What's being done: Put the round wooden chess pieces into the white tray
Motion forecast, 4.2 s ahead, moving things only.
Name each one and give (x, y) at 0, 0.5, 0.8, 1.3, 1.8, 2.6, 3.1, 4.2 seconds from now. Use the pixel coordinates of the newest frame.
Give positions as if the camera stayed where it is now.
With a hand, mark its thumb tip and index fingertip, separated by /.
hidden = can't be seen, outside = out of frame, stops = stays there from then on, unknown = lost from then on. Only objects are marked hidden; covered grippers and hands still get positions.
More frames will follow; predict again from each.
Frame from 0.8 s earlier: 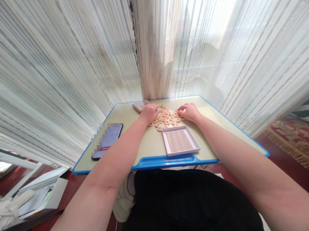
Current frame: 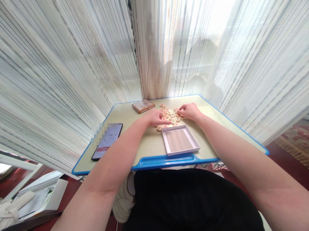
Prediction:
white square tray: (180, 141) (172, 138) (169, 135) (173, 130) stops
round wooden chess piece: (178, 112) (178, 111) (177, 107) (177, 109) (170, 114) (171, 128) (167, 124) (163, 122)
left hand: (170, 122)/(159, 121) (168, 125)/(157, 122) (167, 122)/(160, 122) (166, 120)/(160, 122) (166, 119)/(159, 122) (168, 118)/(163, 121) (167, 117)/(163, 121) (166, 115)/(162, 119)
right hand: (176, 111)/(179, 112) (176, 111)/(177, 111) (177, 107)/(177, 107) (175, 108)/(177, 107) (170, 116)/(170, 114) (170, 129)/(171, 125) (168, 126)/(167, 125) (166, 122)/(165, 122)

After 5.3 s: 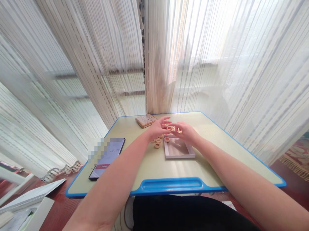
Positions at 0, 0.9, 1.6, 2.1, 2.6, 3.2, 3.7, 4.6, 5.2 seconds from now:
round wooden chess piece: (171, 128) (168, 137) (167, 137) (167, 138) (168, 137) (169, 138) stops
left hand: (172, 132)/(171, 118) (161, 123)/(163, 127) (162, 126)/(163, 129) (162, 126)/(165, 130) (163, 130)/(168, 133) (157, 126)/(162, 128) (159, 129)/(164, 126) (161, 127)/(166, 128) (162, 128)/(165, 129)
right hand: (172, 131)/(168, 126) (173, 139)/(168, 138) (170, 137)/(168, 137) (171, 139)/(168, 136) (169, 140)/(169, 135) (177, 138)/(173, 137) (181, 132)/(174, 132) (184, 126)/(180, 126) (183, 127)/(182, 129)

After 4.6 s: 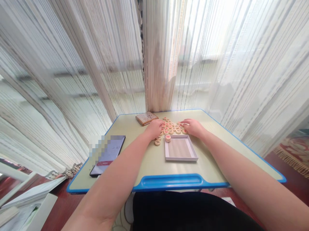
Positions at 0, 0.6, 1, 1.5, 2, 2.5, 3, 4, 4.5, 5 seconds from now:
round wooden chess piece: hidden hidden hidden hidden hidden hidden hidden hidden (163, 128) (168, 136)
left hand: (161, 125)/(166, 125) (162, 125)/(165, 126) (162, 126)/(165, 128) (162, 127)/(165, 128) (162, 127)/(166, 129) (163, 128)/(167, 128) (157, 126)/(162, 127) (155, 123)/(160, 123) (163, 130)/(163, 131) (169, 140)/(169, 137)

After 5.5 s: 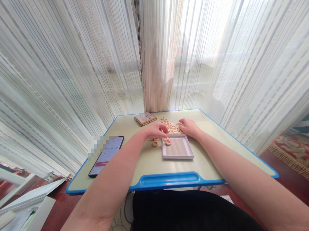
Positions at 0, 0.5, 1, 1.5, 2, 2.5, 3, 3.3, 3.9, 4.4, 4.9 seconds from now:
round wooden chess piece: (168, 142) (168, 143) (169, 138) (165, 135) (164, 134) (165, 134) (165, 134) (165, 134) (165, 134) (166, 137) (166, 137)
left hand: (168, 138)/(168, 135) (170, 146)/(171, 141) (170, 140)/(170, 139) (167, 137)/(168, 135) (166, 137)/(166, 133) (159, 126)/(161, 127) (151, 127)/(156, 124) (151, 129)/(156, 124) (151, 126)/(155, 123) (157, 128)/(162, 128) (157, 129)/(165, 127)
right hand: (180, 125)/(178, 122) (179, 125)/(178, 123) (179, 125)/(178, 123) (180, 125)/(178, 123) (181, 123)/(179, 122) (191, 124)/(187, 121) (186, 125)/(186, 126) (182, 124)/(178, 125) (176, 134)/(174, 136) (177, 125)/(176, 128) (179, 126)/(177, 127)

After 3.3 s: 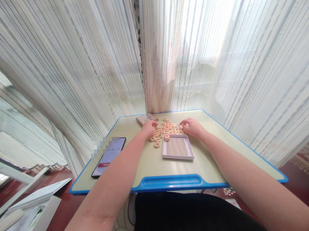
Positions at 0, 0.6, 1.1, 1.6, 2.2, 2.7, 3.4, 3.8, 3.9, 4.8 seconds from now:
white square tray: (177, 147) (176, 149) (175, 153) stops
left hand: (152, 130)/(157, 125) (153, 127)/(157, 124) (159, 129)/(164, 129) (159, 130)/(167, 129) (156, 127)/(161, 122) (158, 122)/(160, 119) (162, 123)/(164, 124) (163, 124)/(164, 127) stops
right hand: (184, 125)/(180, 126) (178, 135)/(176, 137) (179, 126)/(178, 129) (181, 127)/(179, 127) (181, 126)/(179, 127) (190, 124)/(188, 121) (189, 127)/(186, 125) (185, 128)/(186, 129) (186, 129)/(187, 130) (186, 135)/(181, 127)

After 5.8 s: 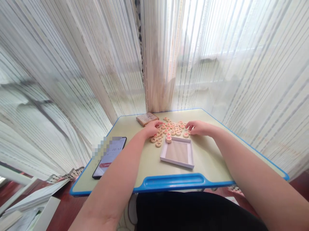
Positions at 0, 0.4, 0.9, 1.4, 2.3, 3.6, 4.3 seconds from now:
right hand: (192, 134)/(185, 130) (183, 130)/(177, 130) (178, 131)/(172, 131) (176, 133)/(170, 135) (187, 124)/(182, 124) (183, 125)/(181, 125) (183, 122)/(184, 122)

